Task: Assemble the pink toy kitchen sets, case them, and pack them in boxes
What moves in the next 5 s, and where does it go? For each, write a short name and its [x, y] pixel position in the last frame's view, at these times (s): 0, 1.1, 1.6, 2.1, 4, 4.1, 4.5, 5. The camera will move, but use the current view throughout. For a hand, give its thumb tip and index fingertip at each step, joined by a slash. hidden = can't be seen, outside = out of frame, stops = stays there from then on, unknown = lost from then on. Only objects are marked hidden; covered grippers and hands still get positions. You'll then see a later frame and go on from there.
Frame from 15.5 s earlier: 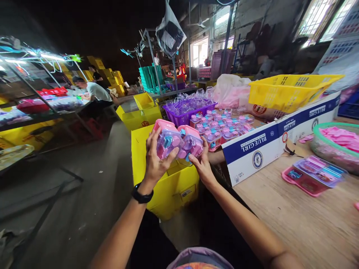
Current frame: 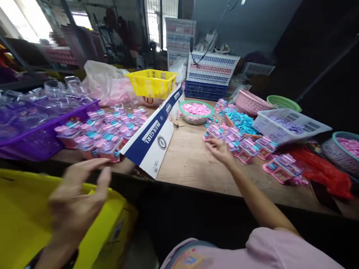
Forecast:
pink toy kitchen set in clear case: [214, 132] [197, 151] [193, 157] [190, 157] hidden outside outside outside
pink toy kitchen set in clear case: [231, 139] [225, 149] [211, 158] [209, 160] outside outside [66, 255] [86, 256]
right hand: [204, 144]/[202, 143] [221, 153]/[223, 141] [212, 152]/[212, 149] [210, 154]/[212, 151] outside outside [57, 265]/[70, 254] [83, 264]/[91, 254]

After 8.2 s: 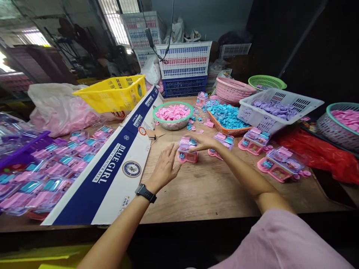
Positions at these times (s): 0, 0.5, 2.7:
pink toy kitchen set in clear case: [188, 149] [176, 171] outside
pink toy kitchen set in clear case: [222, 145] [217, 155] hidden
left hand: [182, 164]/[180, 147] [181, 169]/[174, 158] outside
right hand: [190, 150]/[185, 137] [216, 147]/[219, 139] unknown

